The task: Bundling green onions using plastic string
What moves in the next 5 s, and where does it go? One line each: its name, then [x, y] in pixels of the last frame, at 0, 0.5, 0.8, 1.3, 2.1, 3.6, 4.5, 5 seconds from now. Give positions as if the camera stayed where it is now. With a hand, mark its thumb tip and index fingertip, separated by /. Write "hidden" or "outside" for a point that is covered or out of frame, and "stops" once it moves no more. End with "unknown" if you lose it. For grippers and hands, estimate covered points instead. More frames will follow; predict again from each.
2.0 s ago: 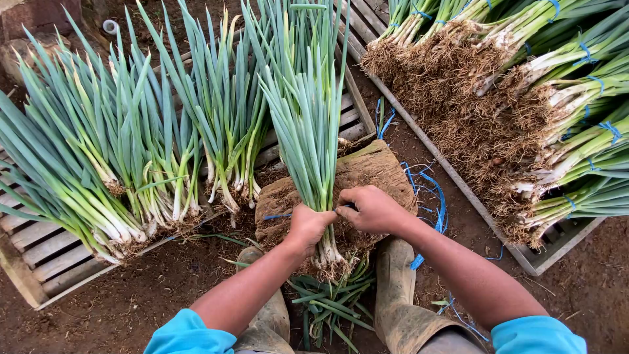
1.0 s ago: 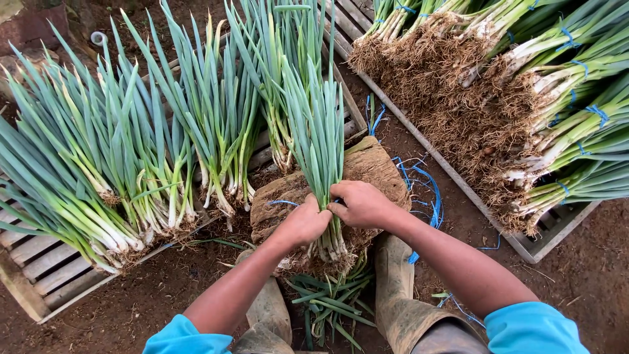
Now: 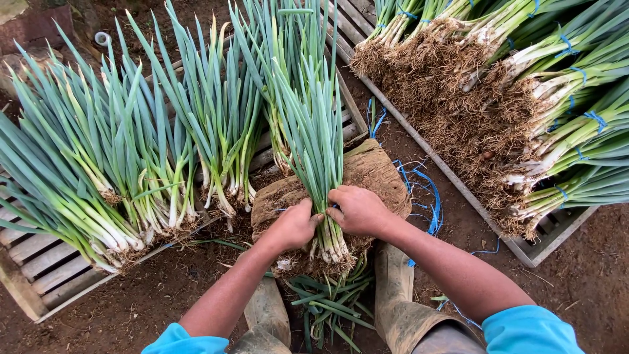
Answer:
large bunch of green onions: [318, 165] [320, 164] [317, 164] [307, 160] stops
blue plastic string: [283, 209] [292, 204] [302, 203] [299, 192] [306, 162] [315, 197] stops
left hand: [326, 220]/[314, 219] [326, 220]/[317, 214] [324, 218]/[322, 209] [320, 208]/[323, 202] [303, 183]/[308, 192] [301, 198]/[299, 201] stops
right hand: [331, 211]/[335, 207] [331, 211]/[335, 207] [329, 212]/[331, 207] [321, 208]/[323, 203] [319, 213]/[313, 197] [324, 194]/[325, 194] [336, 179]/[336, 181] [340, 181]/[339, 184]

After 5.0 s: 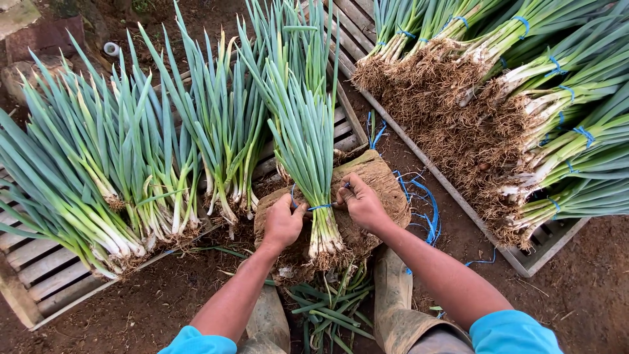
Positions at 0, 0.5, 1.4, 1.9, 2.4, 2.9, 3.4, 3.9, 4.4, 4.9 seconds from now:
large bunch of green onions: [313, 170] [321, 158] [332, 157] [372, 172] [360, 169] [317, 158] [335, 172] [327, 170] stops
blue plastic string: [319, 206] [324, 199] [340, 220] [341, 230] [337, 222] [316, 200] [302, 205] [326, 209] stops
left hand: [306, 207]/[302, 211] [313, 203]/[307, 209] [333, 216]/[325, 216] [339, 220]/[332, 220] [333, 215]/[330, 216] [308, 199]/[306, 204] [319, 205]/[318, 203] [320, 214]/[317, 207] [320, 204]/[294, 192] [321, 206]/[316, 209]
right hand: [342, 188]/[341, 191] [358, 177]/[358, 180] [342, 184]/[341, 174] [366, 208]/[363, 200] [337, 189]/[333, 183] [351, 180]/[348, 178] [319, 216]/[319, 203] [332, 208]/[333, 206] stops

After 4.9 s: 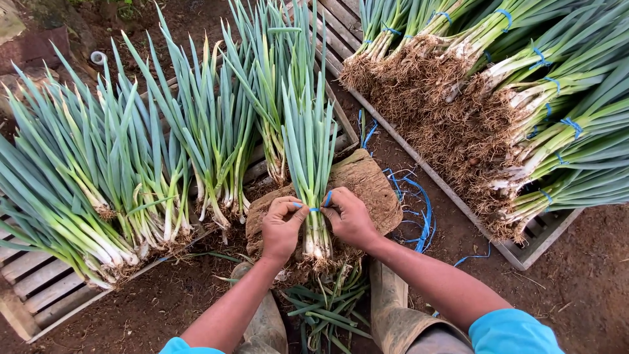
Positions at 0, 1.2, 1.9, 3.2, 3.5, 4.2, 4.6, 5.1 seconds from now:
blue plastic string: [314, 209] [327, 220] [319, 213] [312, 204] [311, 207] [316, 205] [317, 211] [316, 211]
left hand: [309, 207]/[305, 211] [318, 220]/[317, 220] [315, 214]/[313, 216] [319, 208]/[318, 211] [318, 209]/[316, 212] [322, 211]/[313, 211] [316, 216]/[312, 211] [322, 216]/[313, 224]
right hand: [322, 209]/[324, 207] [332, 203]/[329, 202] [323, 212]/[325, 211] [321, 211]/[320, 203] [322, 208]/[320, 208] [325, 205]/[324, 205] [334, 217]/[322, 221] [320, 207]/[309, 206]

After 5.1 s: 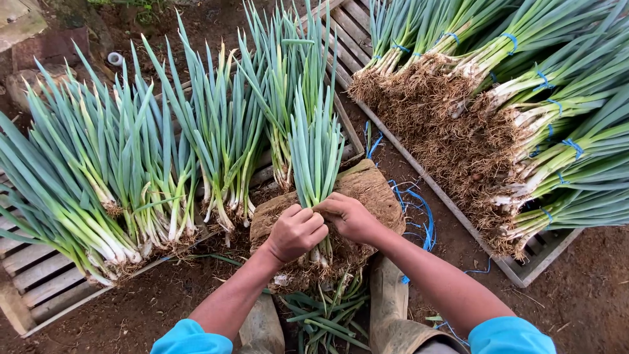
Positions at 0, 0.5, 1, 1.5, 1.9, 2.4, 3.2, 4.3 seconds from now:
left hand: [327, 221]/[318, 230] [321, 219]/[314, 227] [313, 217]/[306, 218] [312, 214]/[306, 218] [307, 213]/[303, 217] [321, 213]/[320, 213] [314, 219]/[317, 219] [311, 219]/[309, 217]
right hand: [325, 213]/[314, 211] [324, 218]/[323, 218] [329, 216]/[327, 215] [333, 215]/[331, 213] [331, 220]/[328, 217] [330, 225]/[323, 225] [327, 214]/[324, 213] [310, 217]/[313, 218]

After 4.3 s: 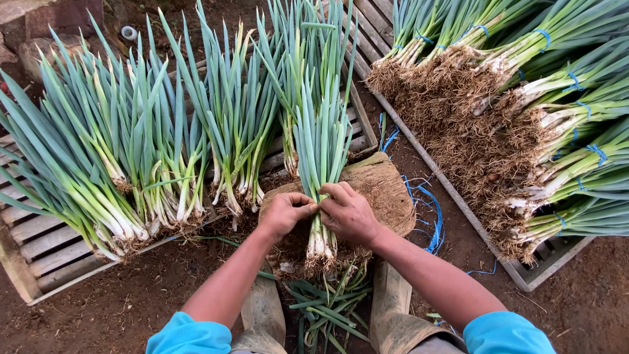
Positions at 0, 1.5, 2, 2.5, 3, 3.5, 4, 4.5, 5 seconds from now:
large bunch of green onions: [320, 169] [321, 171] [321, 170] [319, 172] [319, 169] [337, 161] [309, 172] [315, 167] [435, 117]
blue plastic string: hidden hidden hidden [316, 208] [317, 208] [334, 201] [327, 232] [358, 204] [394, 172]
left hand: [322, 208]/[320, 206] [321, 210]/[321, 210] [319, 206]/[318, 207] [310, 208]/[309, 212] [310, 210]/[309, 210] [295, 180]/[298, 181] [321, 199]/[312, 178] [326, 210]/[316, 186] [345, 201]/[341, 166]
right hand: [322, 207]/[324, 208] [321, 208]/[320, 205] [324, 205]/[322, 206] [326, 209]/[324, 208] [326, 205]/[323, 198] [323, 214]/[334, 191] [329, 238]/[314, 205] [320, 237]/[320, 213] [394, 176]/[394, 156]

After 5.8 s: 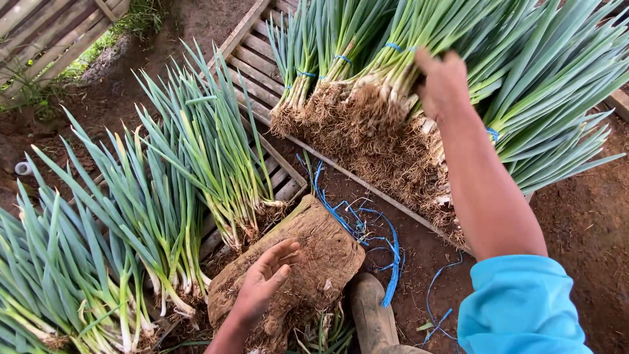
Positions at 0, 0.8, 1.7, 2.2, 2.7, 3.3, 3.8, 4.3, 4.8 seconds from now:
large bunch of green onions: [418, 34] [411, 63] stops
blue plastic string: [393, 46] [407, 69] stops
small clump of green onions: [15, 310] [15, 310] [15, 310] [4, 302] [161, 250] [201, 259] [147, 286] [134, 290] [120, 296]
left hand: [287, 269]/[291, 242] [265, 287]/[270, 300] [89, 338]/[83, 334] [69, 322]/[64, 329] [229, 311]/[209, 296] [239, 277]/[237, 263] [199, 278]/[196, 272] [188, 284]/[194, 277] [174, 288]/[187, 283]
right hand: [419, 43]/[450, 50] [333, 167]/[327, 163] [252, 270]/[243, 263] [223, 280]/[219, 278] [226, 264]/[221, 245] [243, 283]/[237, 264] [264, 299]/[258, 272] [265, 296]/[263, 301] [248, 304]/[242, 302]

